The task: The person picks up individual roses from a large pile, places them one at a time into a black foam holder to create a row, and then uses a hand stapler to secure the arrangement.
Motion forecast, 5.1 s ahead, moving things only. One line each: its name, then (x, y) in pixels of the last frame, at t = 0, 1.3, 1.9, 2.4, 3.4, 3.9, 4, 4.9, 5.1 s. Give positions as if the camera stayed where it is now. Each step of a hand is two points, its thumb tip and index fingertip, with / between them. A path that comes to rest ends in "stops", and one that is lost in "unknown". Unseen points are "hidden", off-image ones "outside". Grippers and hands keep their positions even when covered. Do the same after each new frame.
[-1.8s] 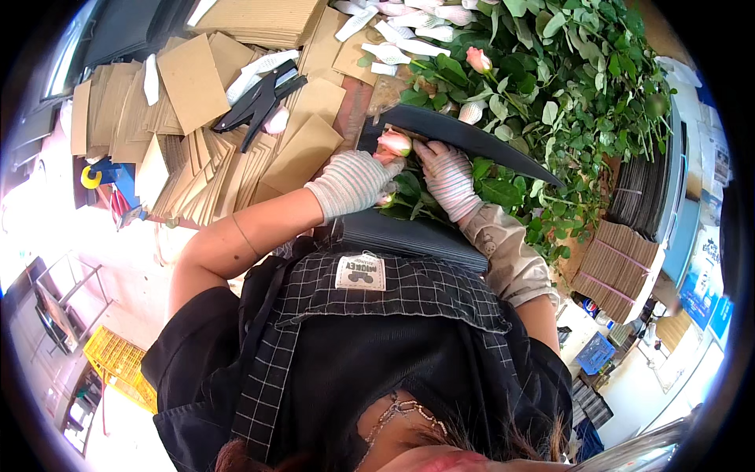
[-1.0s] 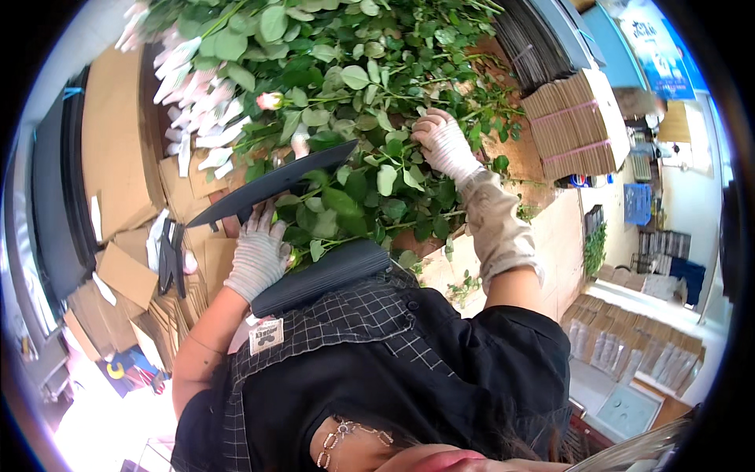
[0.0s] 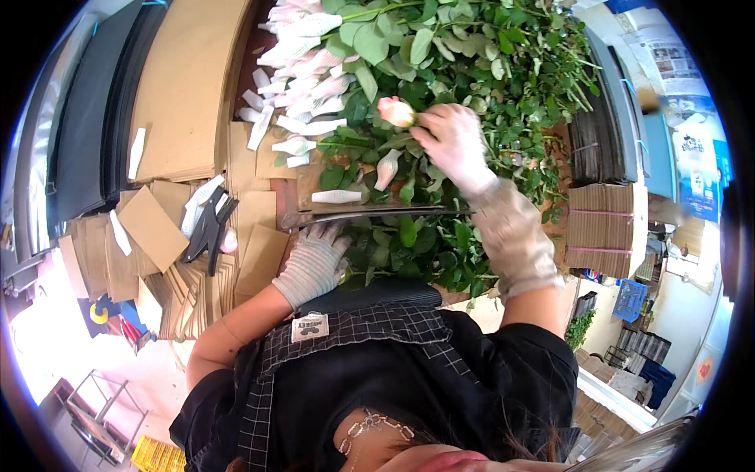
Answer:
single pink rose: (399, 113) (458, 317) (591, 216) (351, 260) (339, 270) (325, 223) (323, 224) (296, 259) (296, 259)
black corrugated wrapping sheet: (372, 214) (372, 214) (372, 214) (372, 214) (372, 214) (395, 209) (390, 212) (341, 232) (341, 232)
left hand: (343, 263)/(345, 239) (448, 310)/(449, 297) (271, 240)/(266, 217) (346, 255)/(348, 223) (350, 276)/(347, 247) (353, 271)/(351, 248) (353, 270)/(351, 248) (253, 259)/(242, 242) (106, 189)/(97, 171)
right hand: (415, 131)/(421, 125) (469, 261)/(463, 241) (584, 205)/(603, 184) (407, 245)/(389, 230) (378, 261)/(366, 249) (366, 221)/(351, 212) (367, 222)/(353, 211) (373, 250)/(348, 232) (389, 257)/(362, 249)

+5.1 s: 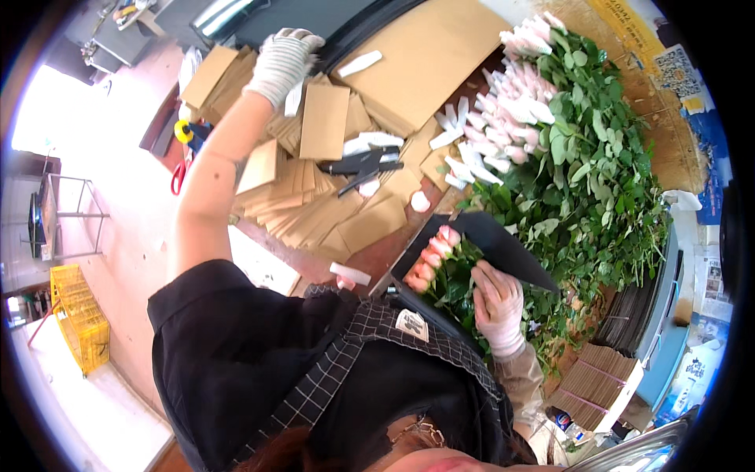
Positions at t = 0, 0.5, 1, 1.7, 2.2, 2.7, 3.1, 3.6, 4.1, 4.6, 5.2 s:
black corrugated wrapping sheet: (319, 26) (490, 72) (520, 250) (475, 249) (471, 248) (470, 247) (466, 248) (485, 245) stops
small brown cardboard piece: (324, 122) (324, 122) (324, 122) (324, 122) (324, 122) (318, 104) (305, 89) (438, 266) (433, 264) (434, 276) (439, 268)
left hand: (311, 58)/(319, 40) (455, 82)/(482, 70) (433, 269)/(419, 277) (403, 270)/(392, 276) (411, 266)/(403, 270) (320, 132)/(304, 83) (306, 109)/(295, 100) (428, 272)/(418, 258) (410, 256)/(401, 259) (430, 293)/(459, 254) (422, 296)/(447, 260)
right hand: (479, 290)/(476, 269) (564, 114)/(471, 106) (568, 314)/(609, 335) (444, 282)/(457, 252) (423, 293)/(437, 252) (423, 293)/(438, 250) (424, 295)/(438, 251) (426, 301)/(441, 262) (422, 297)/(438, 255) (427, 298)/(442, 258) (558, 170)/(573, 146)

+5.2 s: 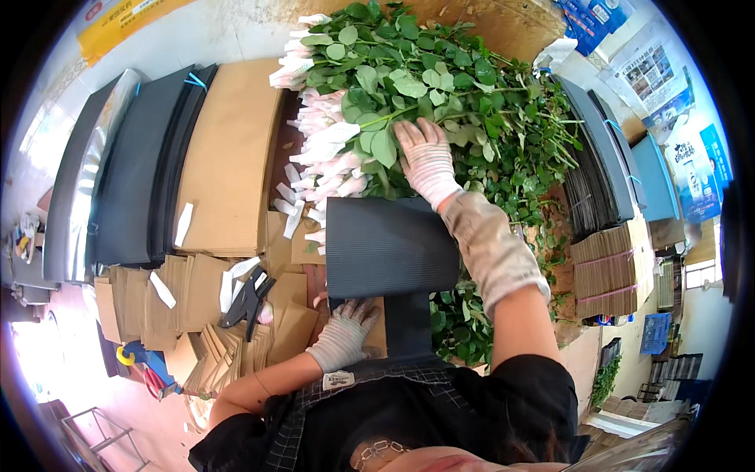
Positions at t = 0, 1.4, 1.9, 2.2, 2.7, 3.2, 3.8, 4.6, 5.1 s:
bunch of pink roses: (395, 122) (489, 138) (427, 182) (430, 194) (666, 72) (487, 12) (424, 20) (630, 40) (645, 74)
left hand: (379, 354)/(376, 310) (386, 337)/(384, 306) (380, 223)/(358, 155) (386, 235)/(361, 157) (327, 74)/(309, 51) outside outside (345, 117)/(359, 91) (356, 159)/(341, 132)
right hand: (405, 154)/(397, 123) (529, 123)/(527, 95) (456, 160)/(437, 130) (445, 189)/(441, 109) unknown

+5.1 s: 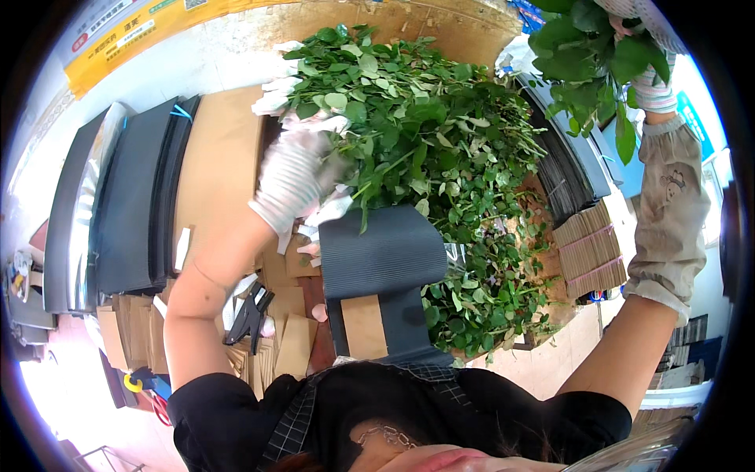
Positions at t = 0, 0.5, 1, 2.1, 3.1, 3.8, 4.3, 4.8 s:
bunch of pink roses: (596, 53) (476, 75) (630, 61) (492, 447) (492, 424) (485, 399) (467, 397) (477, 401)
white foam net sleeves: hidden (411, 83) hidden (479, 446) (471, 434) (440, 444) (427, 450) (277, 447)
left hand: (337, 171)/(320, 148) (374, 80)/(404, 103) (352, 159)/(356, 132) (500, 440)/(513, 422) (476, 439)/(475, 425) (442, 445)/(429, 454) (415, 455)/(410, 458) (264, 442)/(251, 439)
right hand: (595, 26)/(595, 13) (496, 64)/(479, 56) (578, 97)/(575, 72) (467, 458)/(469, 456) (466, 420)/(476, 399) (468, 405)/(479, 379) (460, 411)/(468, 383) (461, 414)/(467, 385)

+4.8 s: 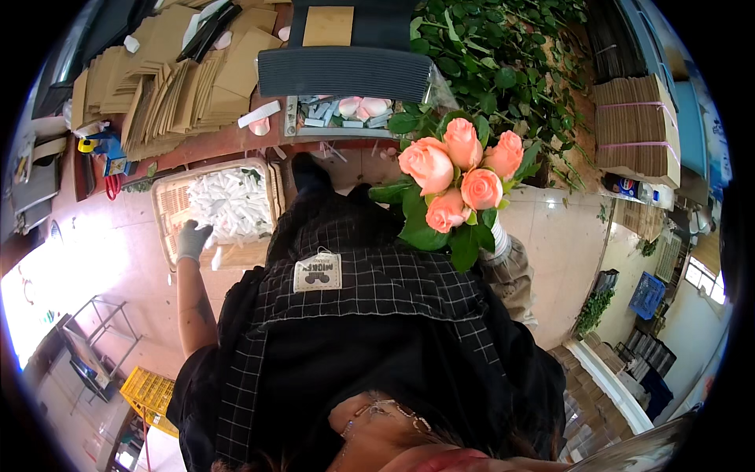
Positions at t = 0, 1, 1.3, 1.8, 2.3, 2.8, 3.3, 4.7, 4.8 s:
bunch of pink roses: (460, 183) (507, 62) (390, 60) (400, 24) (407, 12) (399, 53) (402, 58) (380, 33) (378, 35)
left hand: (204, 220)/(194, 218) (346, 25)/(360, 41) (315, 8)/(322, 18) outside/(343, 12) outside/(352, 22) outside/(331, 9) (304, 54)/(316, 49) (329, 81)/(337, 75) (327, 79)/(333, 71)
right hand: (432, 197)/(451, 150) (432, 48)/(432, 2) (420, 79)/(414, 40) (477, 61)/(478, 43) (520, 59)/(530, 36) (460, 122)/(454, 98) (458, 129)/(454, 113) (356, 44)/(362, 27) (381, 35)/(390, 26)

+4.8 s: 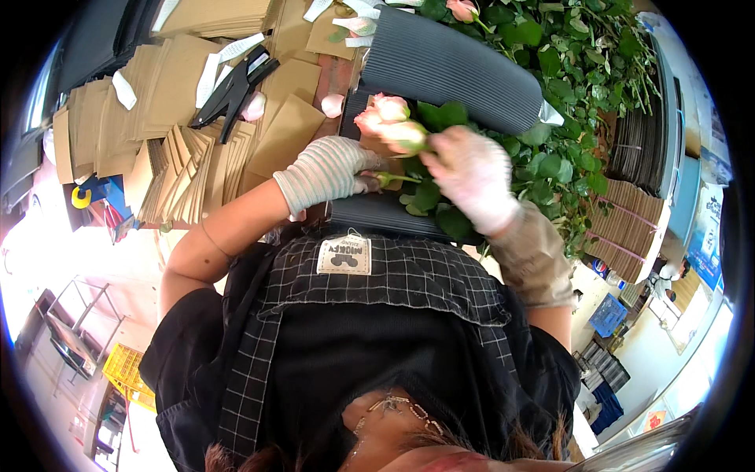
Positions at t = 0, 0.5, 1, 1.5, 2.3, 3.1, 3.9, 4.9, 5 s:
bunch of pink roses: (434, 147) (437, 155) (443, 162) (441, 162) (422, 151) stops
left hand: (372, 186)/(376, 168) (364, 171)/(358, 147) (384, 190)/(377, 175) (375, 191)/(374, 179) (358, 188)/(379, 166) (366, 178)/(369, 166) (351, 150)/(355, 127) (337, 144)/(339, 132) (351, 159)/(358, 145)
right hand: (439, 155)/(450, 145) (442, 176)/(442, 160) (522, 177)/(520, 152) (541, 155)/(551, 146) (413, 175)/(392, 157) (411, 156)/(415, 146) (407, 158)/(397, 146) (396, 193)/(410, 189) (398, 194)/(410, 190)

